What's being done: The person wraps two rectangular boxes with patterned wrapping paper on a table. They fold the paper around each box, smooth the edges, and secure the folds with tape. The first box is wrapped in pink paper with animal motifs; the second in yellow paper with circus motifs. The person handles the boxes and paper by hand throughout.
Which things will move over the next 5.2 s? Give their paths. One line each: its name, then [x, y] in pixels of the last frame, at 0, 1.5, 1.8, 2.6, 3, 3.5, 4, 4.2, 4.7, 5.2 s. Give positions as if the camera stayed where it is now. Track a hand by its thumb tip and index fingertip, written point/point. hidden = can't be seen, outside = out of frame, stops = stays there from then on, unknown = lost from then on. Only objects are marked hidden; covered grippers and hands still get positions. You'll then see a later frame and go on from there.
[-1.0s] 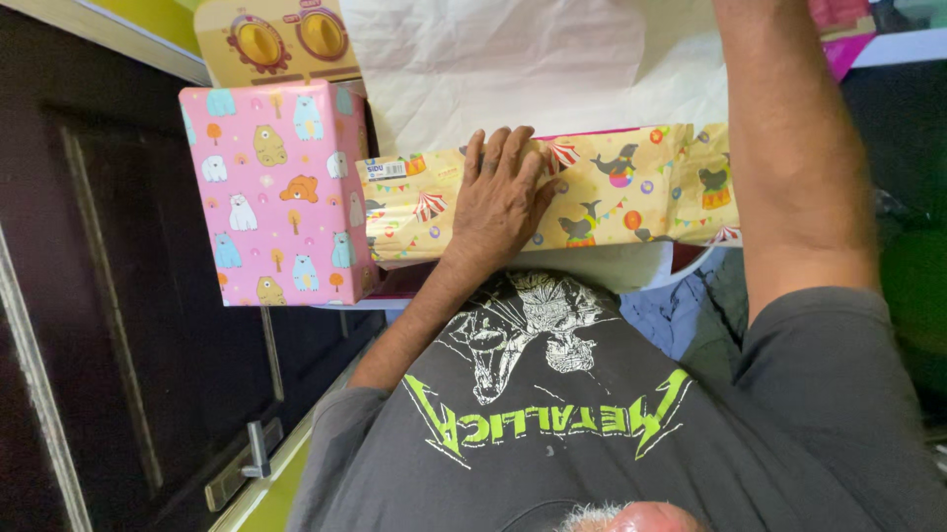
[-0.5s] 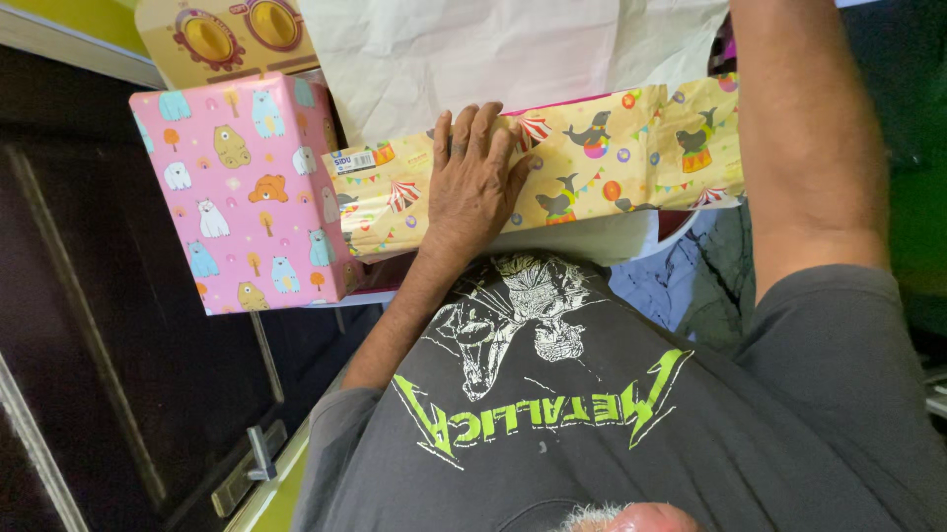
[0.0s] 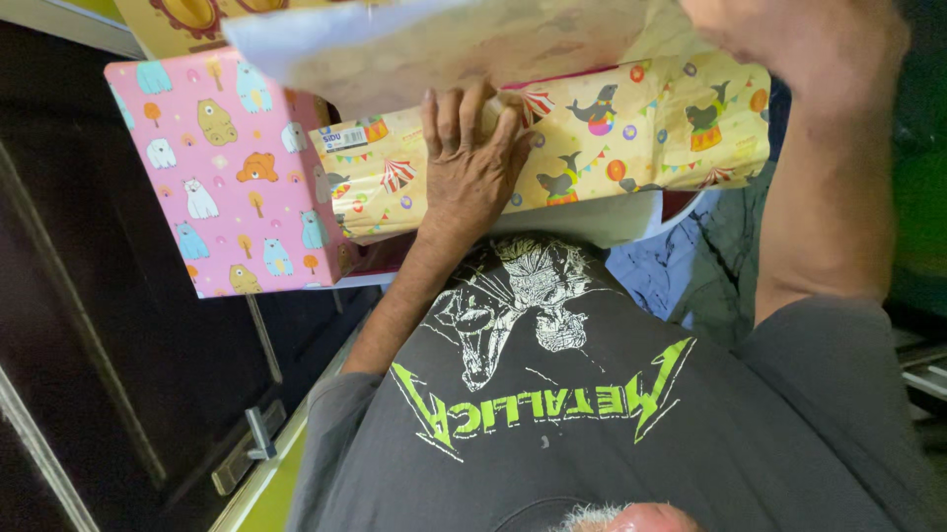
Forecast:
yellow circus-pattern wrapping paper: [533, 111] [548, 139] [540, 141] [532, 141] [529, 142] [534, 149] [532, 147] stops
left hand: [535, 139]/[514, 105] [533, 215]/[504, 177] [528, 205]/[502, 167] [521, 224]/[491, 182] [487, 208]/[490, 163] [497, 204]/[487, 168] [495, 200]/[485, 168] [495, 200]/[485, 169] [492, 201]/[479, 170] [459, 203]/[444, 185]
right hand: [694, 32]/[666, 13] [647, 168]/[637, 146] [629, 191]/[631, 151] [609, 195]/[624, 150] [607, 196]/[622, 152] [598, 195]/[623, 148] [596, 192]/[619, 147] [586, 194]/[600, 143] [577, 173]/[559, 159] [565, 178]/[552, 158]

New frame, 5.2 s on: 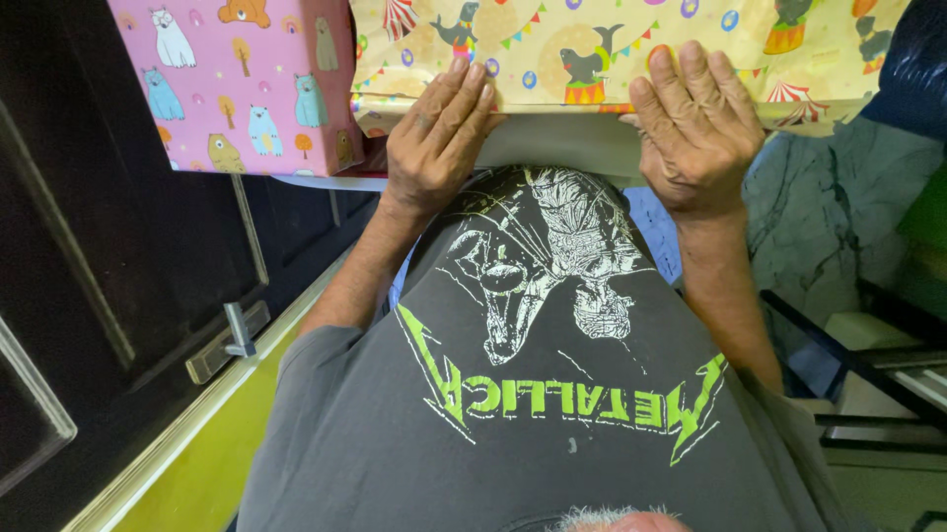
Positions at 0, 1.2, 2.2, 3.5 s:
left hand: [500, 111]/[489, 84] [584, 123]/[577, 64] [597, 131]/[611, 58] [660, 63]/outside
right hand: [634, 107]/[629, 78] [656, 101]/[644, 80] [659, 108]/[647, 92] [677, 89]/outside

